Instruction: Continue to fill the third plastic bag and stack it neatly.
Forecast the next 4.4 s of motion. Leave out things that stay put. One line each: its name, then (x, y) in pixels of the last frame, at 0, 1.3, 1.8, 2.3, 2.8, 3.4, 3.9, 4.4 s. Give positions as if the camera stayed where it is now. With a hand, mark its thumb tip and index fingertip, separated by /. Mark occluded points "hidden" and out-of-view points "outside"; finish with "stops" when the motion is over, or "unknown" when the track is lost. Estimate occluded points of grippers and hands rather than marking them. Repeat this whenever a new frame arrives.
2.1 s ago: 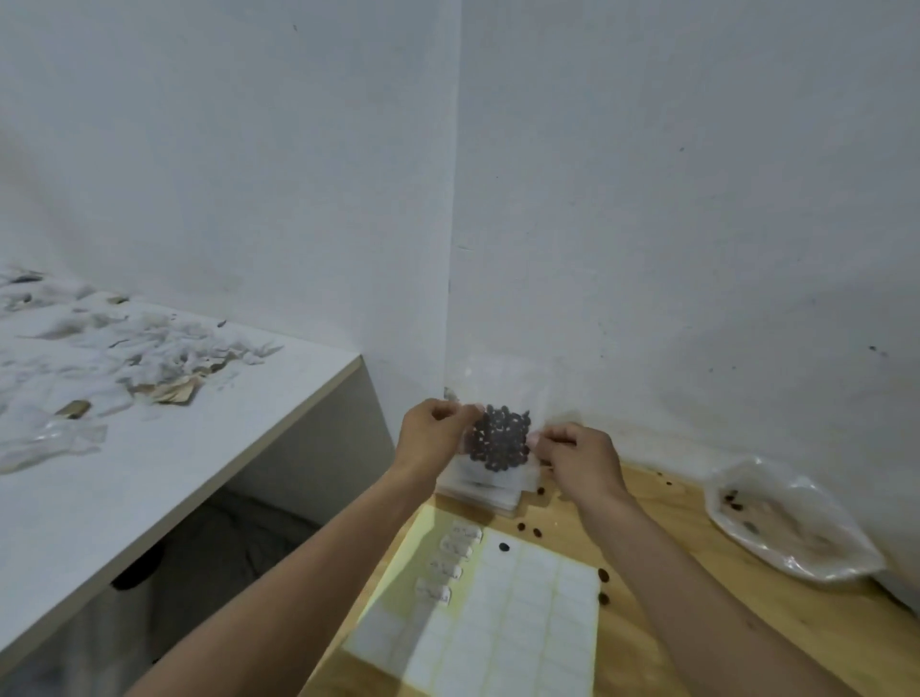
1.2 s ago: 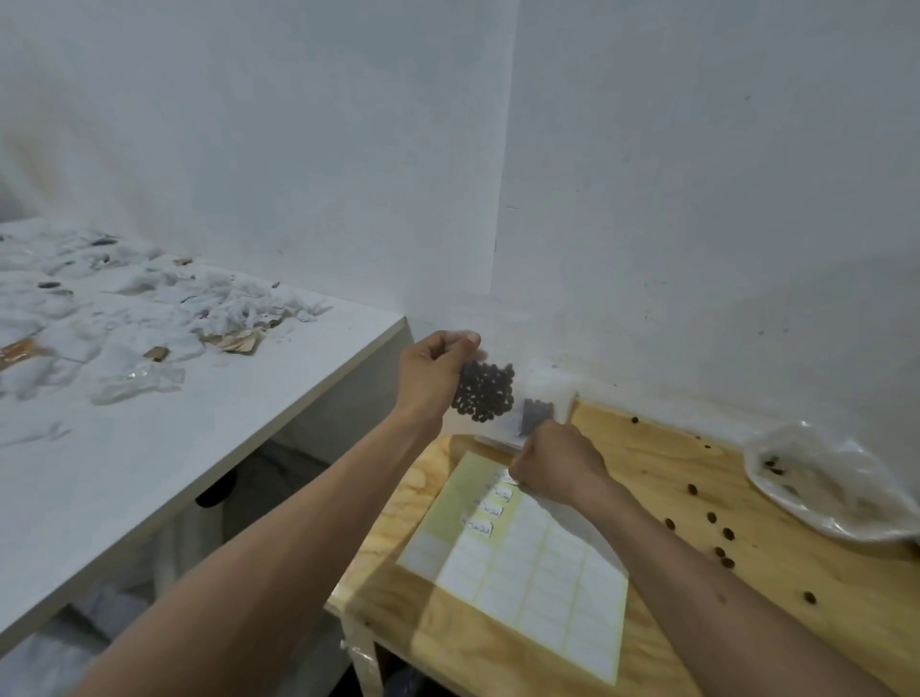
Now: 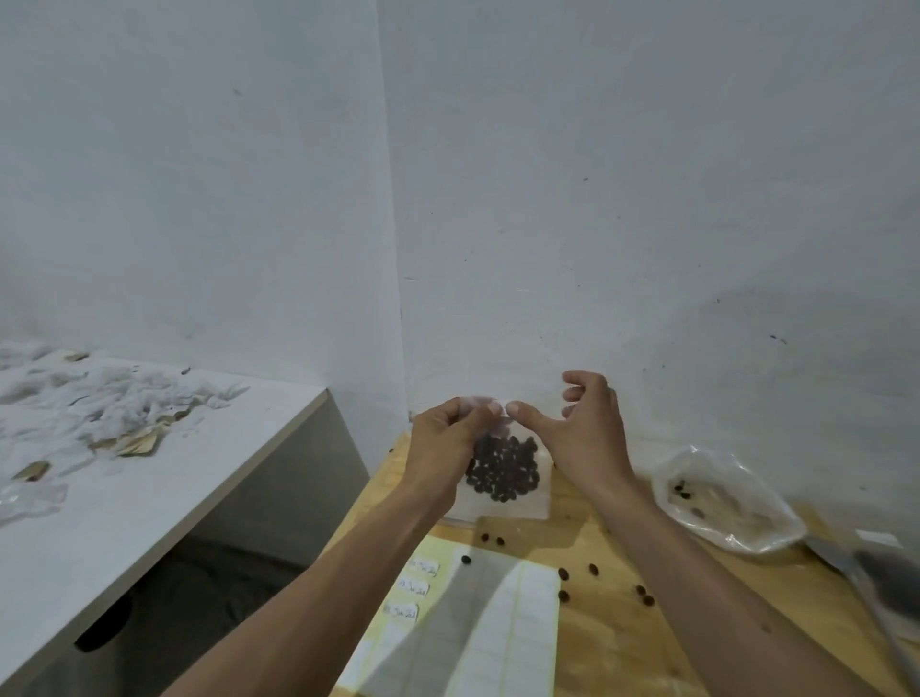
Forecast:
clear plastic bag of seeds: (503, 461) outside (910, 576) (900, 581) stops
clear plastic bag of seeds: (452, 484) (452, 484) (452, 484) (452, 484) (455, 477) (400, 475) (370, 492) (437, 497)
small white sticker label: (502, 410) outside (907, 528) hidden hidden hidden hidden hidden
small white sticker label: (424, 566) (424, 566) (424, 566) (424, 566) (424, 566) (424, 566) (414, 565) (432, 430)
left hand: (498, 407)/(499, 420) outside/(898, 585) outside/(866, 595) (783, 459)/(777, 432) (440, 475)/(420, 488) (376, 428)/(377, 437) (338, 446)/(344, 451) (409, 424)/(422, 428)
right hand: (510, 402)/(557, 381) outside outside (821, 442)/(831, 421) (488, 474)/(499, 497) (456, 473)/(455, 469) (438, 559)/(449, 568) (448, 428)/(445, 424)

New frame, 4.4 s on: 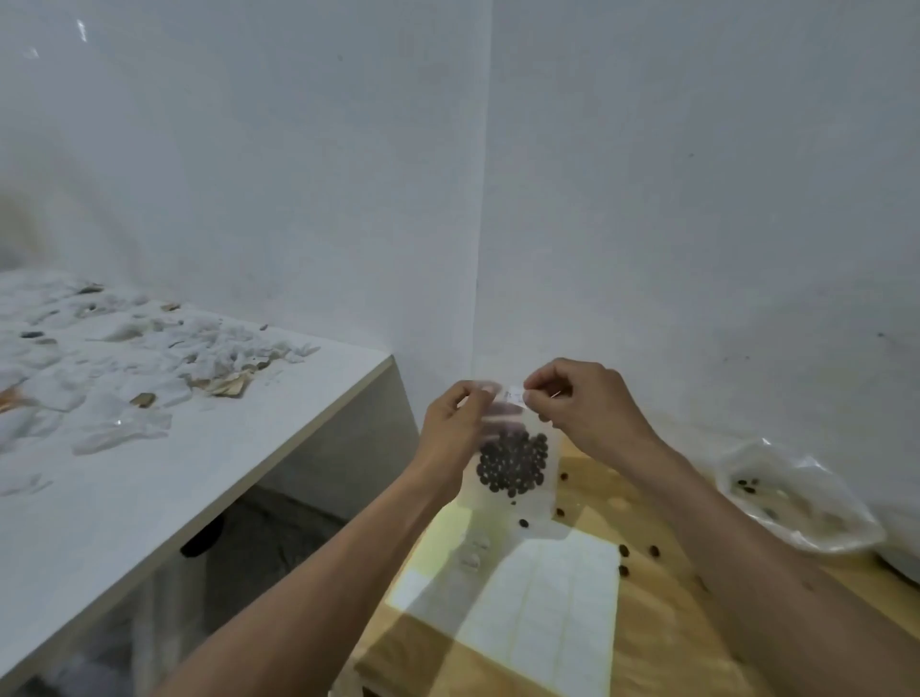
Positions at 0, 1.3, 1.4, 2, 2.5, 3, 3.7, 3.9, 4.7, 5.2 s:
clear plastic bag of seeds: (513, 458) (624, 472) (651, 467) outside outside outside stops
clear plastic bag of seeds: (511, 450) (511, 450) (511, 450) (511, 450) (511, 450) (511, 450) (513, 449) (511, 433) (467, 442) (448, 452)
small white sticker label: (515, 394) (625, 407) (650, 401) outside outside outside stops
small white sticker label: (479, 545) (479, 545) (479, 545) (479, 545) (479, 545) (479, 545) (479, 545) (479, 545) (486, 535) (473, 516)
left hand: (490, 387)/(500, 393) (614, 405)/(619, 421) (634, 399)/(637, 413) outside outside outside (494, 450)/(473, 459) (487, 441)/(478, 432) (447, 415)/(445, 426) (425, 422)/(428, 432)
right hand: (529, 394)/(526, 390) (640, 401)/(657, 403) (659, 438)/(673, 426) outside outside outside (534, 460)/(536, 483) (532, 445)/(540, 432) (492, 532)/(505, 541) (491, 510)/(498, 531)

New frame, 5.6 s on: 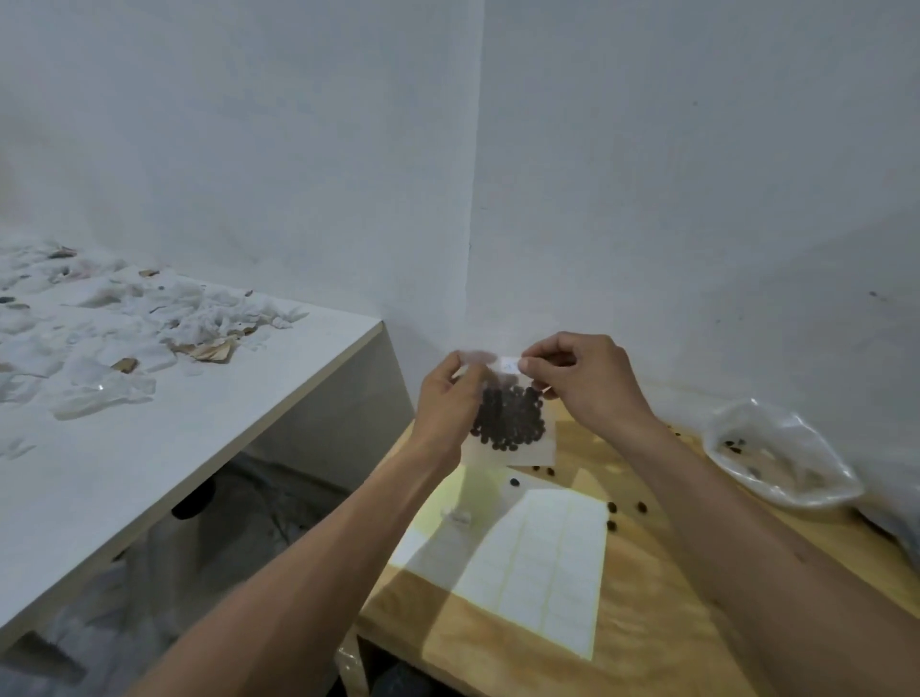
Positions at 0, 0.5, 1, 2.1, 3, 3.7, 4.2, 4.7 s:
clear plastic bag of seeds: (509, 412) (569, 404) (637, 414) outside stops
clear plastic bag of seeds: (500, 416) (500, 416) (500, 416) (500, 416) (500, 416) (503, 414) (461, 401) (462, 412)
small white sticker label: (509, 365) (569, 356) (635, 356) outside outside stops
small white sticker label: (459, 517) (459, 517) (459, 517) (459, 517) (459, 517) (459, 517) (466, 513) (481, 449)
left hand: (488, 372)/(494, 365) (561, 349)/(564, 360) (625, 353)/(626, 378) outside (625, 386)/(602, 364) (492, 388)/(477, 383) (452, 356)/(454, 372) (441, 351)/(453, 364)
right hand: (523, 360)/(523, 360) (575, 344)/(584, 339) (642, 347)/(642, 370) outside (708, 402)/(702, 394) (541, 405)/(546, 393) (473, 499)/(503, 513) (494, 448)/(506, 460)

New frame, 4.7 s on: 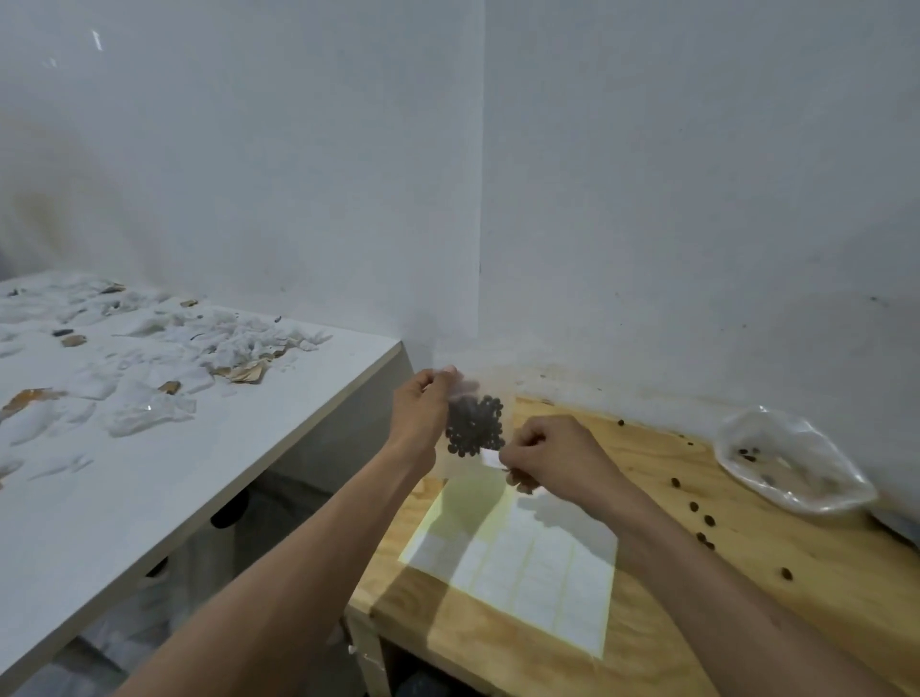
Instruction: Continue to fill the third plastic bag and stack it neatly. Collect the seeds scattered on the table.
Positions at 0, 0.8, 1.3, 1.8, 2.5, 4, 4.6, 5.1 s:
clear plastic bag of seeds: (474, 423) (615, 428) (648, 435) (796, 433) outside outside stops
small white sticker label: (493, 457) (616, 382) (645, 383) (797, 380) outside outside stops
left hand: (454, 365)/(465, 377) (621, 375)/(620, 383) (636, 377)/(645, 384) (776, 411)/(727, 369) outside (539, 429)/(527, 420) (539, 433)/(532, 411) (540, 432)/(531, 413)
right hand: (504, 455)/(517, 467) (629, 373)/(632, 370) (656, 377)/(656, 384) (798, 435)/(814, 426) outside (662, 472)/(652, 459) (657, 431)/(643, 425) (615, 412)/(622, 412)

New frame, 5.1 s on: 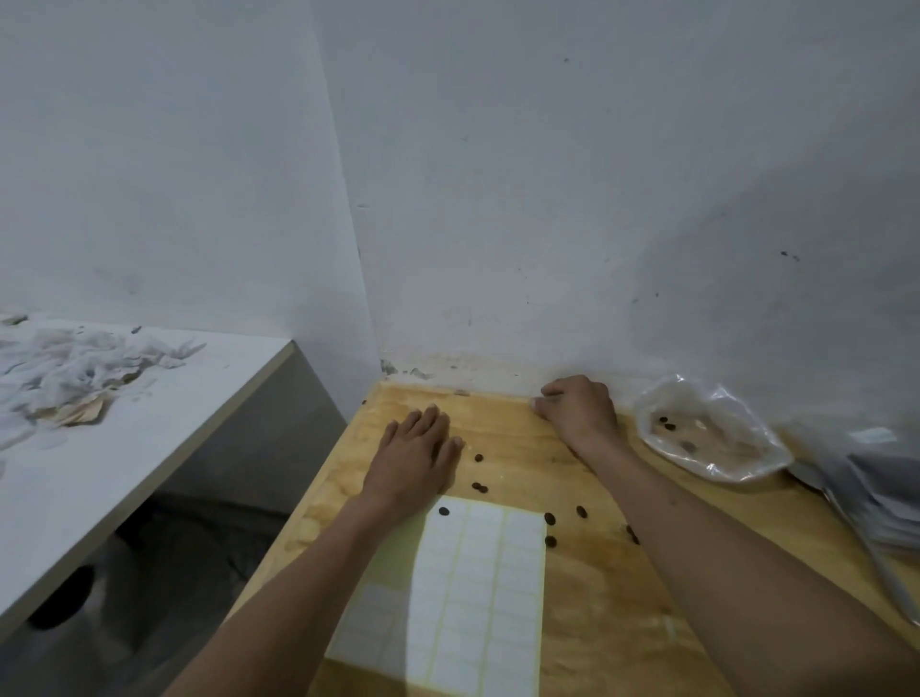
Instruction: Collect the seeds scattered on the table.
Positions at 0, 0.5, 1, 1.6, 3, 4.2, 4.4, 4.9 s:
left hand: (452, 437)/(444, 412) (454, 437)/(446, 425) (451, 437)/(444, 435) (451, 437)/(445, 434) (451, 439)/(444, 434) (564, 452)/(551, 418) stops
right hand: (533, 401)/(542, 398) (516, 407)/(514, 418) (482, 433)/(484, 452) (473, 483)/(476, 490) (455, 483)/(467, 505) (631, 472)/(643, 493) (610, 494)/(619, 494) (614, 484)/(616, 475)

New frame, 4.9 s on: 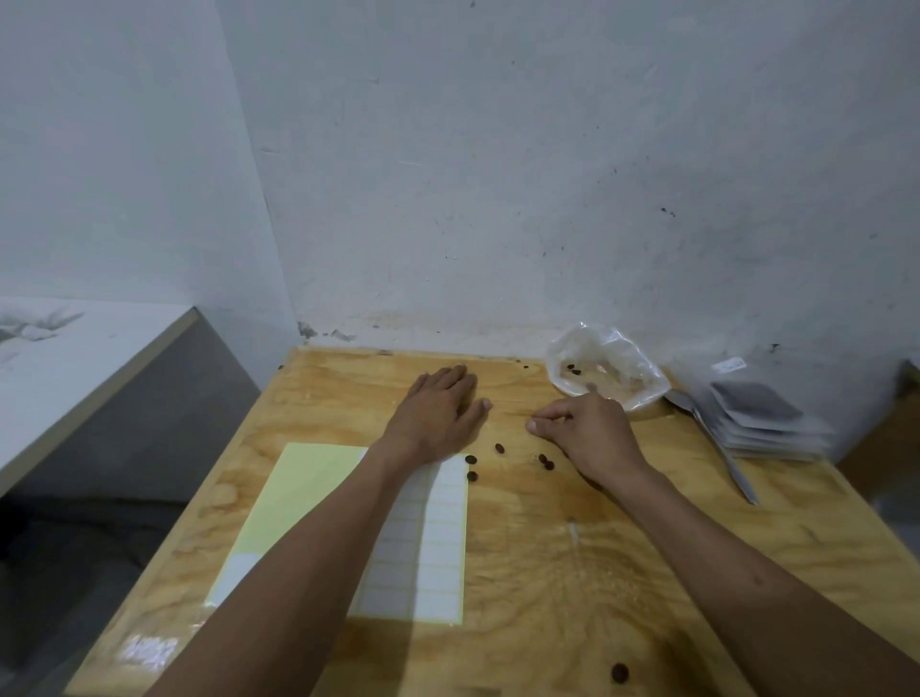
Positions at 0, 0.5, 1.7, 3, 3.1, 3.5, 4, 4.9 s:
handful of dark brown seeds: (546, 461) (546, 461) (541, 460) (562, 459) (560, 458) (585, 450) hidden hidden
left hand: (483, 398)/(472, 371) (483, 397)/(472, 372) (483, 398)/(472, 375) (482, 399)/(471, 375) (482, 399)/(471, 375) (482, 399)/(471, 378) (482, 399)/(470, 375) (462, 402)/(461, 375)
right hand: (528, 421)/(529, 414) (541, 414)/(546, 424) (532, 462)/(542, 453) (554, 463)/(559, 458) (553, 460)/(558, 459) (556, 422)/(567, 431) (487, 451)/(493, 445) (463, 454)/(461, 453)

